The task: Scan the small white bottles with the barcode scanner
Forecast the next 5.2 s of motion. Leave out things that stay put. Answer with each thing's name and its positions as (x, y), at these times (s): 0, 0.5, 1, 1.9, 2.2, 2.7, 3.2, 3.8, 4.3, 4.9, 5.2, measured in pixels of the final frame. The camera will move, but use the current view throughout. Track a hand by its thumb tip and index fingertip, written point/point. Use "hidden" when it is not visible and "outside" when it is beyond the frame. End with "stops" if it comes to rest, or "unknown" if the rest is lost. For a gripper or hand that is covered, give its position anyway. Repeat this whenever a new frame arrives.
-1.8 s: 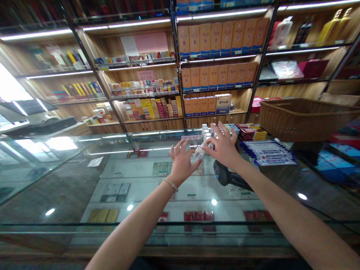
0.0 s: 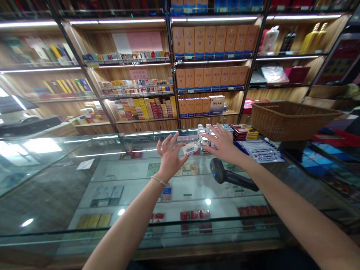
small white bottle: (191, 148) (191, 148) (187, 145) (179, 143) (178, 143) (179, 143) (180, 142) (181, 143) (183, 143) (186, 144) (188, 146)
black handheld barcode scanner: (223, 173) (223, 173) (223, 169) (206, 162) (206, 163) (207, 162) (210, 161) (229, 168) stops
left hand: (187, 153)/(185, 146) (187, 153)/(185, 146) (183, 152)/(181, 145) (176, 150)/(173, 143) (176, 150)/(172, 143) (176, 150)/(173, 143) (176, 149)/(173, 143) (178, 149)/(175, 143) (179, 150)/(177, 144) (181, 151)/(179, 144) (183, 152)/(181, 145)
right hand: (204, 147)/(202, 137) (221, 187)/(222, 158) (227, 178)/(223, 168) (209, 176)/(202, 162) (208, 176)/(202, 160) (210, 175)/(206, 160) (216, 169)/(211, 156) (237, 176)/(231, 166) (236, 175)/(232, 165) (206, 144)/(206, 140) (197, 143)/(198, 140)

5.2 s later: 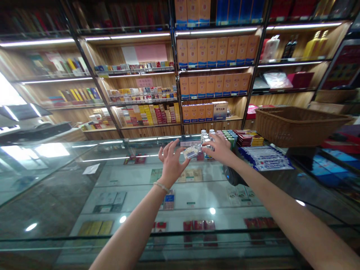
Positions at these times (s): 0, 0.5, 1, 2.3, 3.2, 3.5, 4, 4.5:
small white bottle: (192, 151) (197, 154) (203, 158) (210, 158) (210, 152) stops
left hand: (187, 158)/(185, 150) (192, 160)/(190, 152) (200, 167)/(197, 154) (207, 165)/(204, 162) (207, 160)/(203, 158) stops
right hand: (201, 148)/(202, 146) (204, 150)/(205, 150) (206, 158)/(204, 154) (218, 148)/(215, 146) (215, 151)/(211, 149) (218, 148)/(212, 148) stops

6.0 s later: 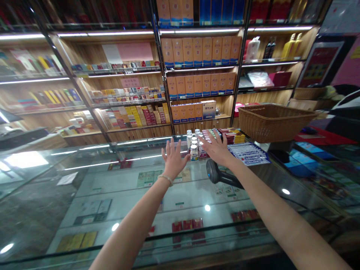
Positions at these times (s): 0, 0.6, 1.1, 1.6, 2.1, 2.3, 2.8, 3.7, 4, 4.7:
left hand: (188, 155)/(180, 141) (179, 160)/(174, 145) (177, 170)/(175, 155) (180, 172)/(178, 158) (177, 170)/(175, 157) (177, 169)/(175, 156) (182, 166)/(181, 154) (193, 156)/(188, 145) (193, 158)/(189, 150) (193, 161)/(190, 154)
right hand: (203, 145)/(198, 137) (201, 156)/(197, 145) (201, 170)/(200, 155) (201, 173)/(198, 158) (202, 169)/(200, 156) (203, 168)/(201, 156) (205, 157)/(204, 147) (203, 146)/(201, 140) (198, 149)/(196, 144) (196, 150)/(193, 148)

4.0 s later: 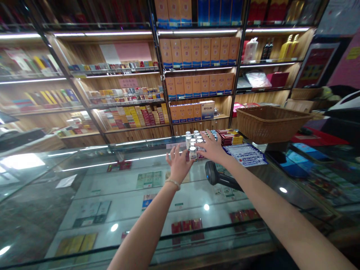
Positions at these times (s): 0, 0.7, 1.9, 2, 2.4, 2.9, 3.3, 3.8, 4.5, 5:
small white bottle: (193, 153) (193, 152) (181, 158) (181, 157) (183, 161) (183, 161) (183, 162) (182, 160) (181, 161) (171, 156)
black handheld barcode scanner: (215, 175) (215, 175) (215, 175) (215, 175) (215, 175) (215, 175) (215, 175) (215, 175) (216, 175) (207, 157)
left hand: (192, 160)/(188, 152) (192, 162)/(188, 155) (180, 166)/(177, 162) (179, 167)/(176, 162) (176, 166)/(176, 161) (180, 169)/(175, 156) (181, 168)/(177, 159) (179, 166)/(176, 158) (179, 167)/(175, 159) (169, 162)/(165, 155)
right hand: (197, 151)/(195, 145) (195, 152)/(192, 150) (178, 150)/(181, 146) (181, 151)/(181, 147) (189, 159)/(190, 153) (190, 159)/(191, 156) (192, 158)/(192, 153) (208, 179)/(215, 158) (219, 183)/(220, 173) (210, 168)/(208, 160)

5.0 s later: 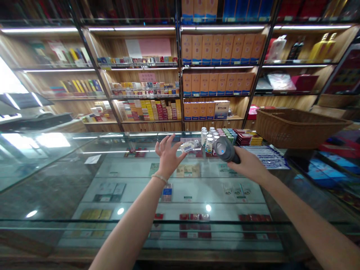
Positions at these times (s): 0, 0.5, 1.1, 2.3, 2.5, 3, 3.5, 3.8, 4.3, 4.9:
black handheld barcode scanner: (227, 151) (210, 165) (210, 165) (221, 164) (224, 166) (224, 167) stops
right hand: (228, 162)/(226, 155) (211, 179)/(204, 165) (211, 180)/(206, 165) (226, 173)/(224, 163) (229, 176)/(227, 165) (229, 176)/(227, 166) (223, 177)/(227, 166) (221, 157)/(223, 147) (197, 141)/(200, 145) (193, 143)/(193, 139)

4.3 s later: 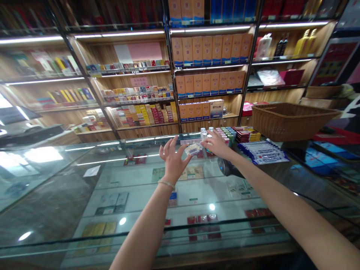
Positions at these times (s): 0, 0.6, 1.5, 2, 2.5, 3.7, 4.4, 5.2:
small white bottle: (193, 149) (193, 149) (176, 148) (161, 159) (160, 161) (156, 153) (154, 146) (154, 145)
left hand: (191, 155)/(187, 147) (194, 158)/(187, 146) (180, 154)/(175, 152) (164, 165)/(159, 164) (163, 167)/(158, 165) (153, 160)/(152, 158) (151, 151)/(151, 150) (150, 152)/(151, 147)
right hand: (199, 142)/(202, 146) (195, 145)/(194, 141) (177, 143)/(173, 140) (162, 156)/(156, 153) (162, 157)/(156, 154) (162, 157)/(159, 148) (158, 149)/(156, 140) (159, 148)/(156, 139)

